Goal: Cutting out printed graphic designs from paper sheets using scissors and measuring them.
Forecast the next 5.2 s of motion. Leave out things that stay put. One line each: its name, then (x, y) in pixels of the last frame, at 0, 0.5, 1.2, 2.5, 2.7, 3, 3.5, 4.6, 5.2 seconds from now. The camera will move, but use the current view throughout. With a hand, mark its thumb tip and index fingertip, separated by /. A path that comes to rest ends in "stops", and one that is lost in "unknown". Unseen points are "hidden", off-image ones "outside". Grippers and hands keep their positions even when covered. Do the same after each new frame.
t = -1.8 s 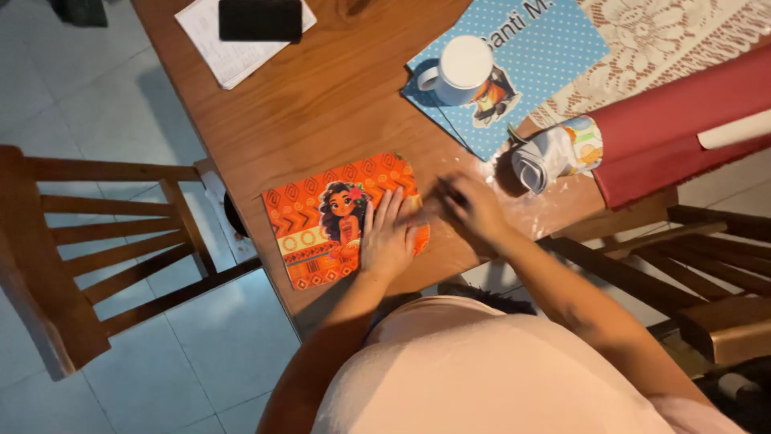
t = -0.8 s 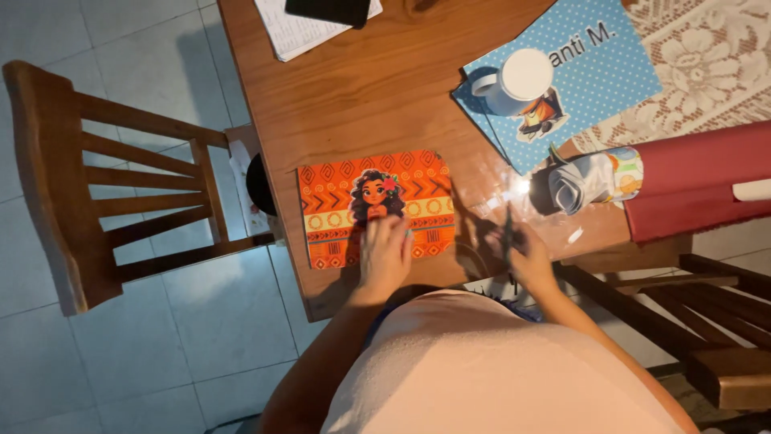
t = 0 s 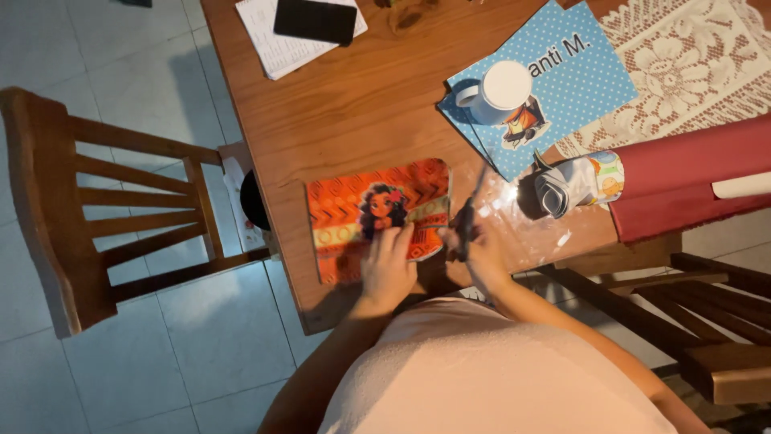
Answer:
black-handled scissors: (469, 215) (501, 193) (450, 179) (490, 214) (497, 221) (470, 195) (420, 162) (469, 213) (461, 206)
orange patterned Moana mat: (378, 219) (372, 195) (379, 203) (378, 210) (379, 207) (380, 209) (377, 215) (377, 208) (377, 208)
tropical Amparito mat with black backing: hidden (369, 195) (376, 203) (375, 209) (377, 208) (379, 210) (375, 215) (375, 209) (376, 208)
left hand: (411, 256)/(410, 226) (337, 228)/(340, 224) (288, 207)/(296, 204) (426, 209)/(420, 179) (437, 212)/(435, 182) (441, 263)/(448, 213) (429, 263)/(438, 232) (434, 213)/(422, 173) (434, 213)/(415, 172)
right hand: (438, 234)/(452, 228) (476, 211)/(494, 205) (448, 197)/(463, 183) (480, 238)/(489, 238) (483, 246)/(498, 250) (467, 211)/(475, 194) (434, 179)/(437, 162) (472, 220)/(473, 243) (449, 216)/(464, 228)

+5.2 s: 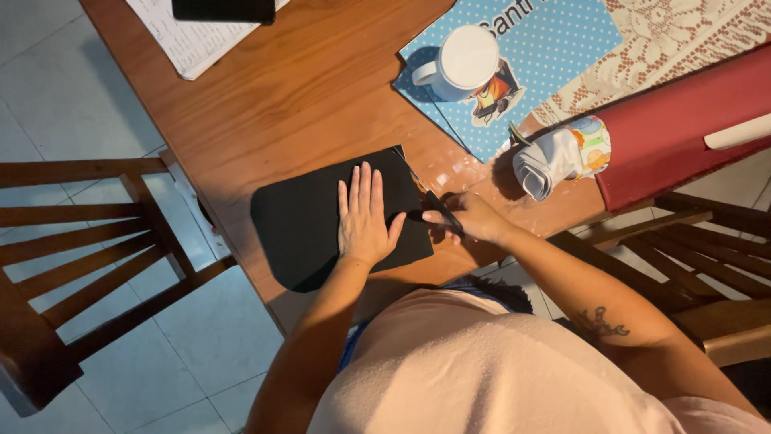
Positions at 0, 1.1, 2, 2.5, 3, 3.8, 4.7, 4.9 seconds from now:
black-handled scissors: (434, 201) (439, 176) (437, 160) (434, 148) (486, 229) (410, 286) (409, 275) (411, 274)
orange patterned Moana mat: (341, 218) (342, 219) (345, 220) (344, 221) (345, 226) (345, 234) stops
tropical Amparito mat with black backing: (340, 218) (341, 220) (343, 221) (343, 221) (343, 226) (345, 234) stops
left hand: (405, 212)/(378, 171) (410, 217)/(384, 180) (414, 219)/(388, 184) (413, 219)/(388, 181) (404, 210)/(388, 174) (399, 239)/(415, 211) stops
right hand: (422, 216)/(441, 224) (457, 199)/(467, 201) (462, 170)/(476, 172) (452, 169)/(474, 179) (473, 245)/(481, 264) (393, 302)/(383, 317) (385, 282)/(390, 304) (397, 283)/(389, 310)

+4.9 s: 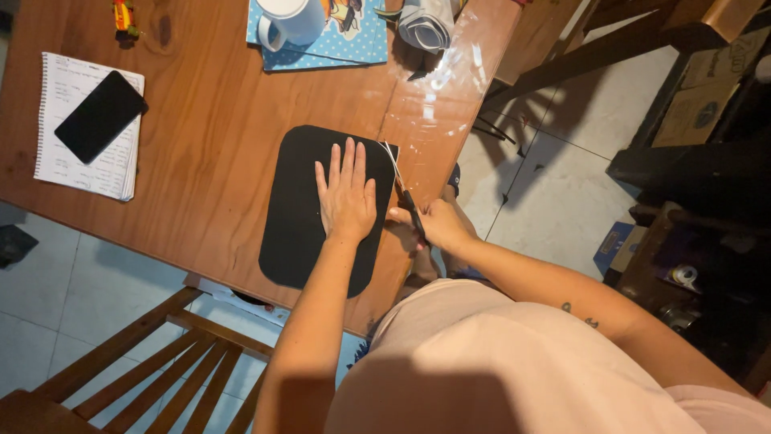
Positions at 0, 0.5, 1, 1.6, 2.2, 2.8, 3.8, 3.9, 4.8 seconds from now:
black-handled scissors: (405, 195) (410, 183) (414, 176) (408, 165) (509, 168) (481, 183) (457, 175) (451, 171) (435, 161)
orange patterned Moana mat: (326, 210) (327, 209) (328, 209) (328, 210) (326, 210) (314, 210) (282, 204) (293, 213) (311, 218)
left hand: (372, 180)/(362, 145) (370, 180)/(358, 145) (371, 180)/(357, 145) (373, 180)/(354, 146) (379, 188)/(369, 150) (368, 203)/(353, 171) (245, 241)/(230, 233) (263, 243)/(252, 239) (238, 261)/(241, 250)
right hand: (400, 212)/(414, 239) (417, 208)/(433, 223) (419, 199)/(438, 213) (415, 187)/(429, 199) (490, 161)/(483, 193) (469, 208)/(481, 218) (443, 204)/(458, 210) (435, 199)/(450, 202) (415, 190)/(417, 169)

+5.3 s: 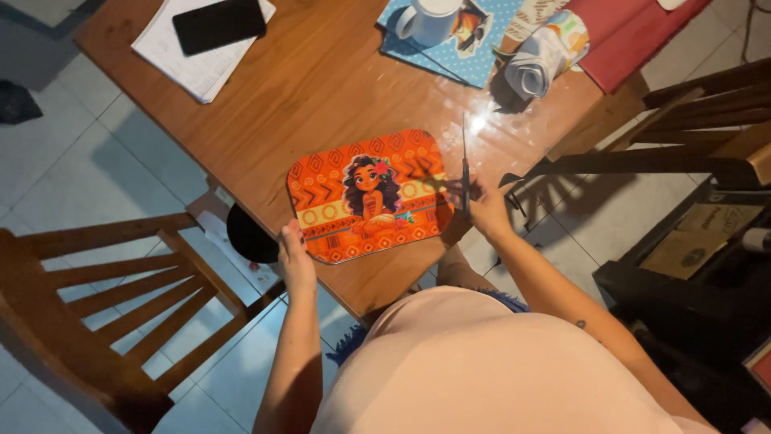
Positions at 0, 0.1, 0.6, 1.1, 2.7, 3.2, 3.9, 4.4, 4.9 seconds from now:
black-handled scissors: (465, 171) (463, 169) (462, 170) (453, 9) hidden (445, 104) (711, 189) (587, 72) outside
orange patterned Moana mat: (369, 197) (372, 197) (370, 201) (364, 169) stops
blue dotted Santi M. mat: (464, 34) (464, 34) (464, 34) (464, 34) (464, 34) (464, 34) (464, 34) (464, 34) outside
white mug: (431, 17) (431, 17) (431, 17) outside outside hidden hidden hidden hidden
left hand: (285, 229)/(294, 221) (284, 233)/(296, 224) (315, 221)/(299, 218) (338, 177)/(315, 166) (510, 131)/(503, 120) (464, 73)/(440, 83) (491, 94)/(517, 57) (553, 177)/(539, 141) (445, 319)/(440, 305)
right hand: (439, 196)/(451, 184) (443, 197)/(454, 184) (445, 190)/(454, 181) (449, 48)/outside outside unknown

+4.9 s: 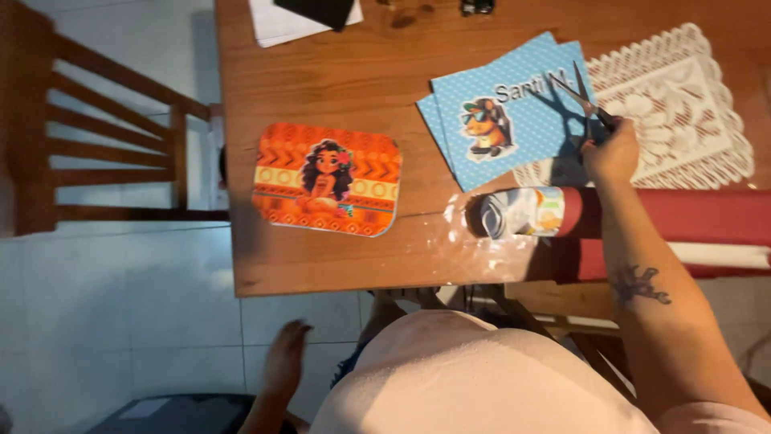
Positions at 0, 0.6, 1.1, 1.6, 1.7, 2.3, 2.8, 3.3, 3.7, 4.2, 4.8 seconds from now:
black-handled scissors: (590, 108) (645, 92) (580, 216) (497, 235) (472, 240) (476, 179) (455, 220) (450, 216) (448, 227) (405, 189) (372, 173)
orange patterned Moana mat: (326, 178) (328, 183) (322, 136) (299, 94) (297, 98) (296, 100) (382, 189) (379, 193) (374, 206) stops
blue dotted Santi M. mat: (512, 116) (526, 96) (480, 100) (372, 164) (379, 176) (375, 190) (377, 242) (370, 246) (361, 255) (418, 263) (414, 269)
left hand: (301, 339)/(308, 325) (277, 221)/(251, 213) (271, 150)/(258, 150) (252, 121)/(231, 114) (248, 114)/(229, 109) (238, 127)/(227, 107) (319, 188)/(308, 166) (307, 188)/(304, 177) (304, 202)/(301, 190) (323, 248)/(324, 198) (345, 254)/(356, 233)
right hand: (589, 143)/(612, 124) (606, 105)/(635, 98) (534, 200)/(577, 184) (449, 223)/(469, 230) (440, 229)/(457, 237) (431, 188)/(457, 174) (445, 232)/(459, 228) (443, 236)/(461, 230) (445, 249)/(457, 237) (420, 210)/(425, 186) (400, 187)/(397, 169)

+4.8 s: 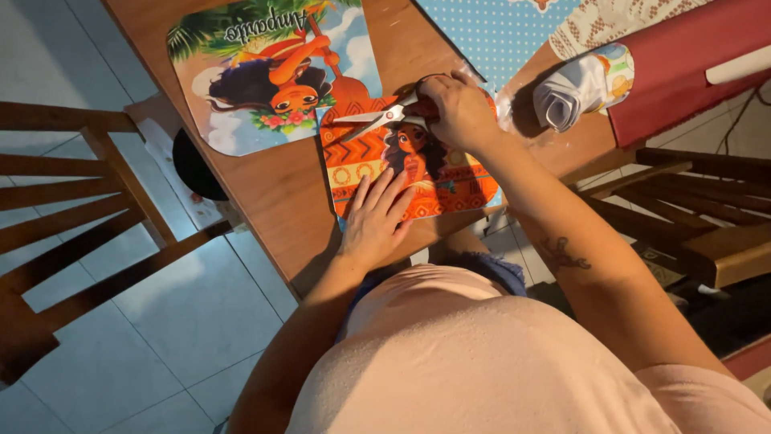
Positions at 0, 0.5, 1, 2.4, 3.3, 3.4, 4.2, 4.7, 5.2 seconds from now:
black-handled scissors: (395, 113) (499, 107) (509, 141) (384, 150) (515, 159) (512, 157) (551, 190) (529, 212) (483, 253)
orange patterned Moana mat: (407, 157) (414, 163) (418, 169) (416, 181) (419, 181) stops
tropical Amparito mat with black backing: (272, 72) (272, 72) (272, 72) (272, 72) (272, 72) (272, 72) (265, 57) (284, 61) (284, 61)
blue dotted Santi M. mat: (494, 201) (501, 210) (359, 243) (365, 258) (366, 257) (366, 258) (491, 111) stops
left hand: (409, 218)/(415, 191) (350, 196)/(345, 175) (318, 185)/(333, 170) (381, 257)/(351, 212) (333, 226)/(333, 204) (337, 227)/(336, 205) (322, 128)/(311, 98) (450, 171)/(448, 129) (490, 214)/(512, 183)
right hand: (433, 117)/(425, 96) (493, 137)/(509, 112) (510, 167)/(512, 157) (403, 151)/(409, 127) (512, 183)/(515, 170) (510, 185)/(514, 172) (533, 211)/(544, 200) (508, 231)/(516, 228) (468, 258)/(457, 269)

